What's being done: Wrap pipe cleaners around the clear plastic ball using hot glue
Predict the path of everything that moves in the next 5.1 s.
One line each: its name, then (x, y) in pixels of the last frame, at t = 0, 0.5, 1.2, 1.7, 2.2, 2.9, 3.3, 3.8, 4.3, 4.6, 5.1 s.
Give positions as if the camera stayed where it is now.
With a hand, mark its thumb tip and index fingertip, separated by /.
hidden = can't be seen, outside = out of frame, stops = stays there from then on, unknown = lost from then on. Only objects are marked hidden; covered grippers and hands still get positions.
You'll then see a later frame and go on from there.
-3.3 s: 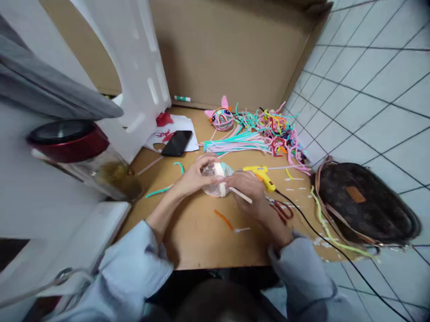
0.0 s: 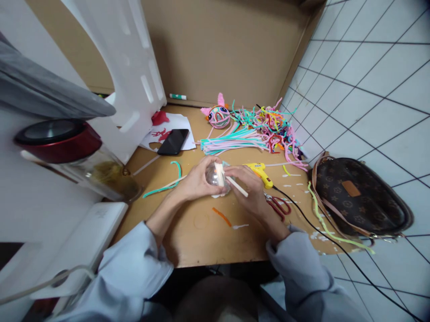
cream pipe cleaner: (228, 179) (220, 165) stops
yellow hot glue gun: (257, 170) (256, 170) (256, 168) (259, 156) (254, 159) stops
right hand: (228, 180)/(222, 178) (247, 165)/(245, 160) (255, 174)/(261, 175) (255, 166)/(264, 162) (254, 170)/(262, 167) (254, 170)/(261, 169) stops

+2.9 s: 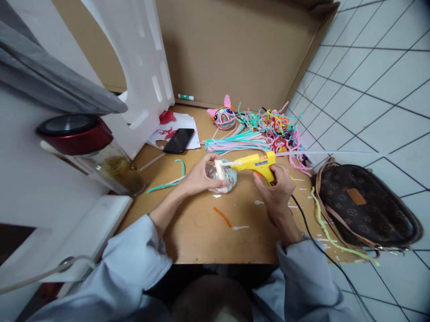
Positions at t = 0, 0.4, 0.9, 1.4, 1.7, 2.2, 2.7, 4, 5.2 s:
cream pipe cleaner: (222, 165) (222, 165) (222, 164) (221, 165) (222, 165) (222, 165) (222, 165) (224, 164) (229, 174)
yellow hot glue gun: (257, 162) (256, 162) (256, 163) (256, 163) (256, 163) (257, 163) (257, 163) (260, 168) (261, 174)
right hand: (257, 172)/(264, 171) (256, 172)/(262, 171) (257, 173)/(262, 172) (257, 173)/(263, 173) (258, 173)/(263, 173) (258, 174)/(264, 174) (258, 173)/(263, 173) (258, 175)/(264, 174) (232, 172)/(224, 174)

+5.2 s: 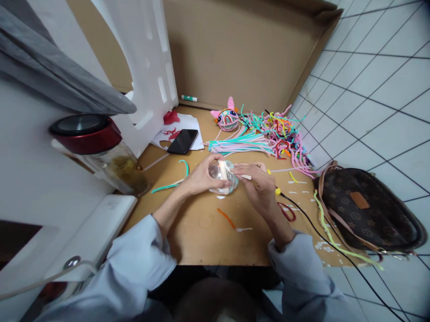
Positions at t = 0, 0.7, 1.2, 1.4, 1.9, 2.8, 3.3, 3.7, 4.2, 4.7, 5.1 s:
cream pipe cleaner: (235, 175) (233, 181) (232, 183) (232, 183) (230, 183) (230, 180) stops
left hand: (229, 184)/(224, 164) (228, 185)/(223, 163) (228, 186)/(225, 163) (228, 186)/(224, 164) (228, 186)/(224, 163) (229, 185)/(225, 159) (233, 183)/(229, 163) (233, 181)/(229, 163) (232, 192)/(232, 166) stops
right hand: (238, 174)/(230, 176) (237, 181)/(230, 183) (237, 183)/(229, 187) (237, 184)/(230, 187) (236, 184)/(227, 188) (235, 183)/(228, 186) (234, 182)/(227, 182) stops

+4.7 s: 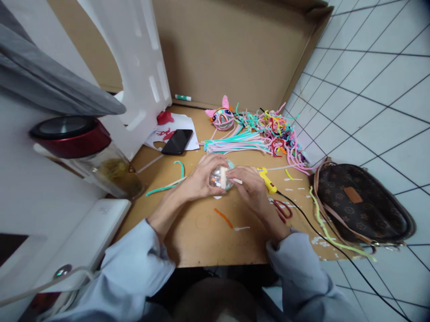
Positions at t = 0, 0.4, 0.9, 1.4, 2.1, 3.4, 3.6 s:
clear plastic ball: (221, 177) (222, 177) (222, 177) (222, 177) (222, 178) (230, 182) (231, 183)
cream pipe cleaner: (227, 178) (226, 178) (226, 178) (227, 178) (227, 178) (234, 186) (235, 187)
left hand: (227, 191)/(228, 168) (226, 191)/(228, 165) (227, 191)/(229, 167) (229, 194)/(228, 168) (225, 189)/(228, 168) (232, 197)/(235, 178) (232, 199)/(238, 180)
right hand: (233, 179)/(226, 180) (233, 179)/(226, 180) (233, 180)/(225, 180) (232, 178)/(226, 179) (233, 180)/(225, 178) (244, 170)/(234, 167) (244, 170)/(234, 166)

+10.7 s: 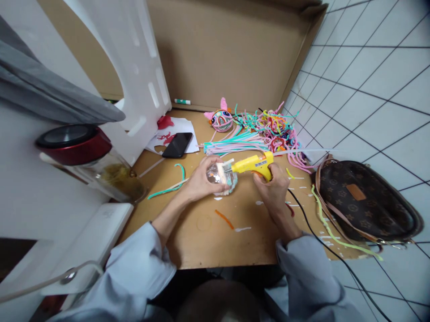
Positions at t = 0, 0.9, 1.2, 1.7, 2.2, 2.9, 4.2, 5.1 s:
cream pipe cleaner: (222, 166) (221, 165) (219, 162) (223, 165) (222, 165) (223, 171) (222, 175) (221, 177)
yellow hot glue gun: (256, 163) (257, 164) (259, 164) (255, 175) (260, 178) stops
right hand: (258, 172)/(263, 175) (257, 173)/(263, 176) (258, 172)/(263, 172) (254, 176)/(259, 174) (234, 161)/(227, 160) (230, 173)/(226, 177) (230, 183)/(228, 188) (229, 184)/(227, 189)

